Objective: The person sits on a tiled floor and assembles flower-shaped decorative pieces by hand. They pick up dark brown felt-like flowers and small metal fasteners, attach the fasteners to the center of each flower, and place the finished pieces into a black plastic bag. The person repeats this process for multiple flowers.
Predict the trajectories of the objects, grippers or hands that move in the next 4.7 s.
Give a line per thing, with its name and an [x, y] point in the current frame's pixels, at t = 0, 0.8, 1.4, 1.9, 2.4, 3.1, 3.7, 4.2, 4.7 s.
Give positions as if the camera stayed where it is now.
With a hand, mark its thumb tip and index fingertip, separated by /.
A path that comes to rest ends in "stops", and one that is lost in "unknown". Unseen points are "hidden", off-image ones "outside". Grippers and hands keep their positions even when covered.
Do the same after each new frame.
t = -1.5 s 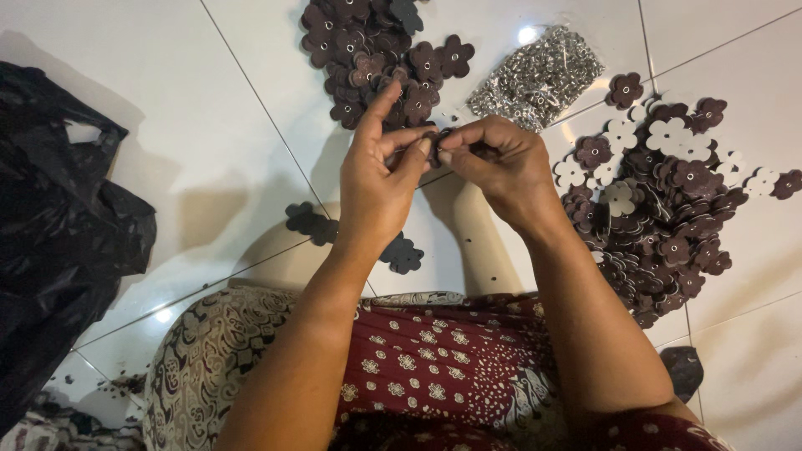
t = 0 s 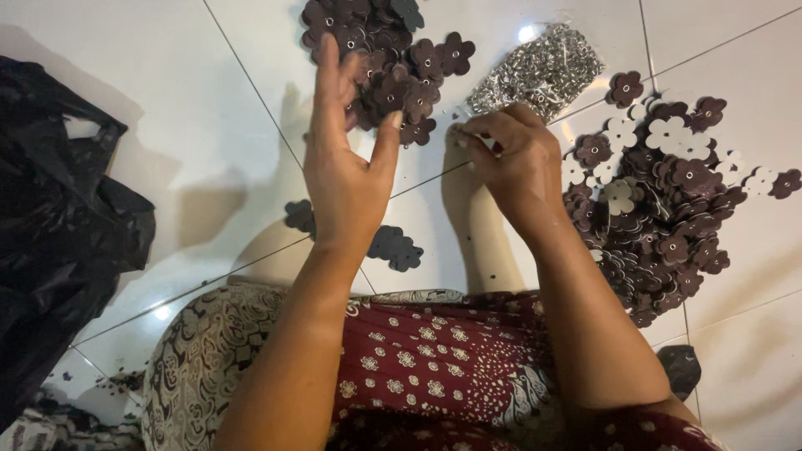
dark brown felt flower: [402, 253] [416, 251] [430, 168] [445, 166] stops
left hand: [392, 116]/[338, 66] [402, 212]/[404, 210] [413, 163]/[407, 148] [429, 200]/[415, 171] [426, 193]/[418, 171] [417, 180]/[417, 164] [412, 146]/[419, 130] [423, 171]/[423, 151] [431, 159]/[432, 140]
right hand: [464, 144]/[468, 128] [458, 147]/[456, 133] [469, 137]/[464, 127] [477, 148]/[476, 139] [467, 142]/[467, 133] [467, 144]/[470, 132] [456, 176]/[458, 156] [441, 176]/[440, 163] [456, 158]/[451, 147]

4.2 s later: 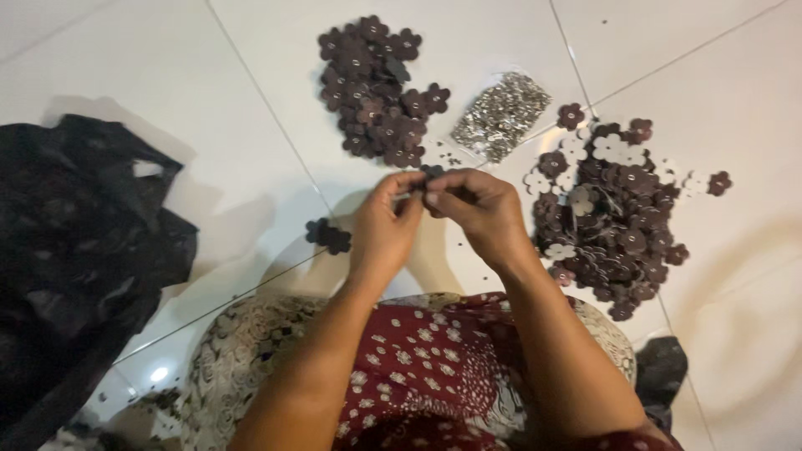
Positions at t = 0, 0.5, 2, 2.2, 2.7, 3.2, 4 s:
dark brown felt flower: [430, 179] [431, 180] [441, 175] [440, 186] [433, 184] [375, 151] hidden
left hand: [418, 194]/[417, 178] [424, 185]/[424, 169] [430, 195]/[430, 165] [434, 196]/[438, 165] [425, 191]/[417, 157] [379, 163]/[356, 132] [429, 212]/[423, 182]
right hand: [434, 196]/[432, 186] [445, 183]/[440, 175] [446, 187]/[453, 168] [444, 189]/[441, 178] [441, 196]/[437, 179] [478, 167]/[478, 159] [461, 175]/[467, 166]

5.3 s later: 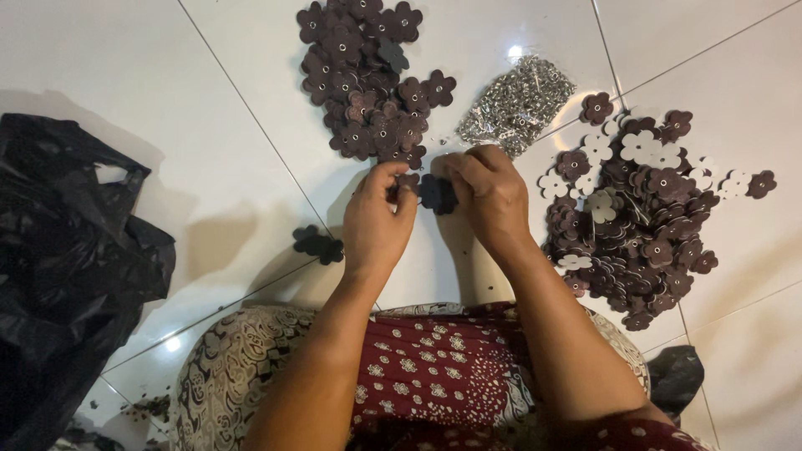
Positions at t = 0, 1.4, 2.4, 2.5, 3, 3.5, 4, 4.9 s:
dark brown felt flower: [405, 185] [424, 173] [431, 178] [434, 171] hidden hidden hidden hidden
dark brown felt flower: [434, 192] [434, 192] [434, 192] [434, 192] [434, 192] [438, 193] [423, 176] [431, 173]
left hand: [408, 183]/[402, 166] [423, 176]/[421, 150] [424, 190]/[421, 151] [420, 179]/[411, 141] [423, 181]/[422, 157] [436, 198]/[432, 177] [417, 169]/[420, 152] [425, 182]/[427, 152]
right hand: [452, 170]/[446, 158] [437, 183]/[438, 178] [446, 189]/[445, 158] [457, 175]/[454, 153] [457, 163]/[461, 152] [456, 167]/[459, 157] [438, 180]/[438, 175] [435, 179]/[440, 173]

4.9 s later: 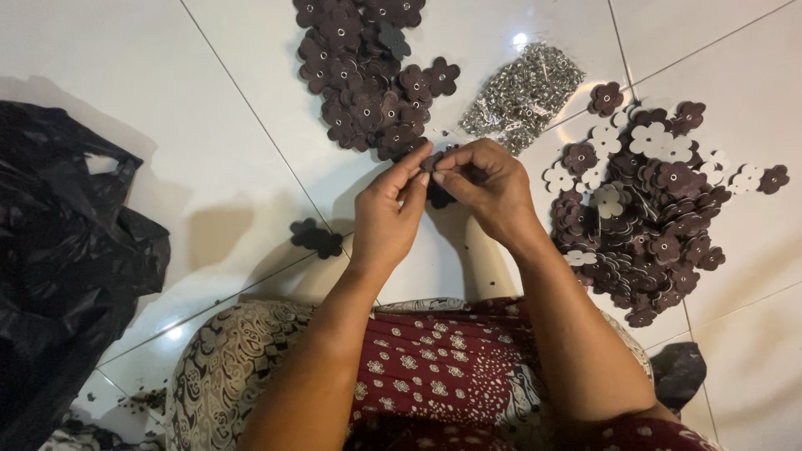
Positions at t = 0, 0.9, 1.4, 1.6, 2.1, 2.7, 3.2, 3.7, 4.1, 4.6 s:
dark brown felt flower: [432, 165] [411, 170] hidden hidden hidden hidden hidden hidden hidden hidden
dark brown felt flower: [441, 195] [441, 195] [441, 195] [448, 192] [424, 168] [429, 168] [427, 168] [433, 167] [442, 166] [410, 172]
left hand: [426, 175]/[429, 144] [412, 172]/[406, 127] [442, 189]/[441, 172] [443, 218]/[445, 188] [420, 170]/[421, 161] [419, 161]/[420, 147] [417, 159]/[420, 144] [426, 168]/[429, 151] [432, 177]/[433, 159] [417, 178]/[418, 153]
right hand: [437, 172]/[442, 166] [472, 152]/[473, 143] [455, 163]/[451, 143] [456, 162]/[456, 147] [469, 142]/[468, 130] [446, 162]/[445, 154] [438, 173]/[438, 168] [438, 174]/[437, 167] [439, 167]/[452, 151] [451, 169]/[457, 152]

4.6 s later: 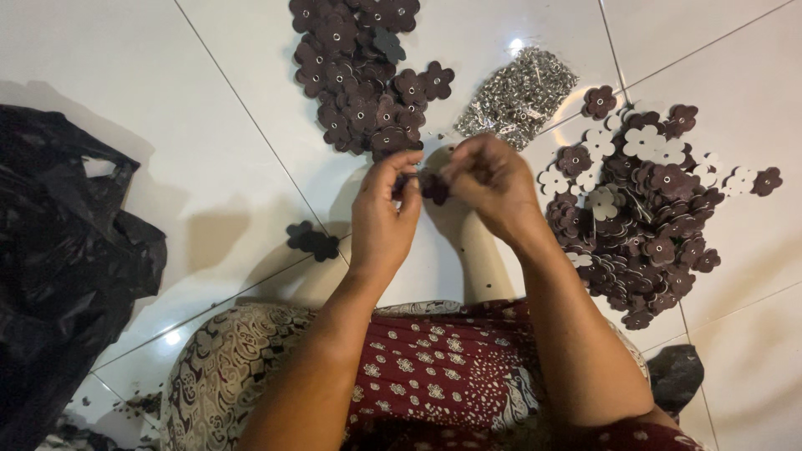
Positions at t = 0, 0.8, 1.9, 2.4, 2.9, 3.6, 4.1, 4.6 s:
dark brown felt flower: [436, 188] [440, 188] [420, 169] [429, 172] [439, 173] [410, 174] [403, 163] [400, 168]
left hand: [414, 181]/[415, 156] [431, 192]/[429, 169] [424, 171]/[417, 157] [426, 168]/[431, 156] [433, 176]/[437, 162] [411, 179]/[409, 167] [404, 172]/[398, 154] [331, 235]/[303, 205]
right hand: [447, 173]/[453, 155] [450, 160]/[442, 137] [441, 172]/[437, 162] [436, 180]/[434, 170] [436, 174]/[449, 162] [461, 187]/[456, 178] [489, 155]/[482, 132] [475, 168]/[470, 156]

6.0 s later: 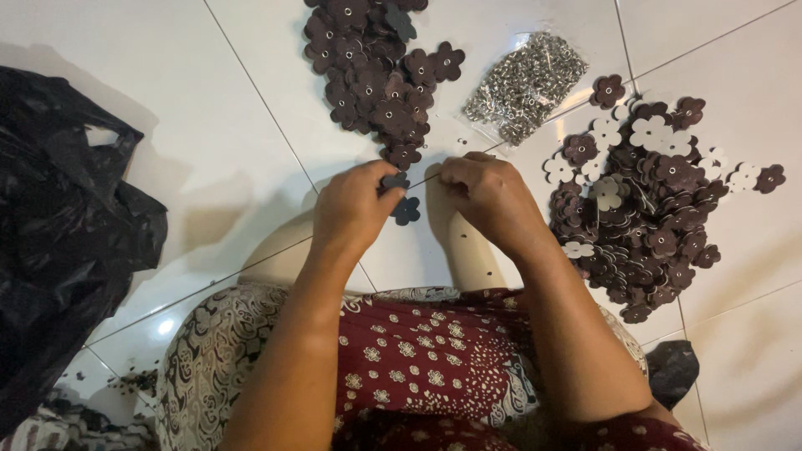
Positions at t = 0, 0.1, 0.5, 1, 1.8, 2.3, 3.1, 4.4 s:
dark brown felt flower: [393, 183] [391, 176] [393, 159] [417, 160] [427, 161] [428, 162] [431, 155] hidden
left hand: [403, 188]/[393, 172] [395, 180]/[391, 169] [394, 148]/[400, 146] [410, 158]/[409, 126] [426, 165]/[424, 129] [424, 165]/[424, 126] [428, 167]/[419, 123] [403, 216]/[403, 181]
right hand: [452, 192]/[443, 179] [458, 192]/[444, 176] [451, 192]/[449, 181] [446, 166]/[443, 161] [438, 169]/[438, 163] [437, 168]/[436, 160] [445, 168]/[440, 150] [478, 160]/[481, 152]

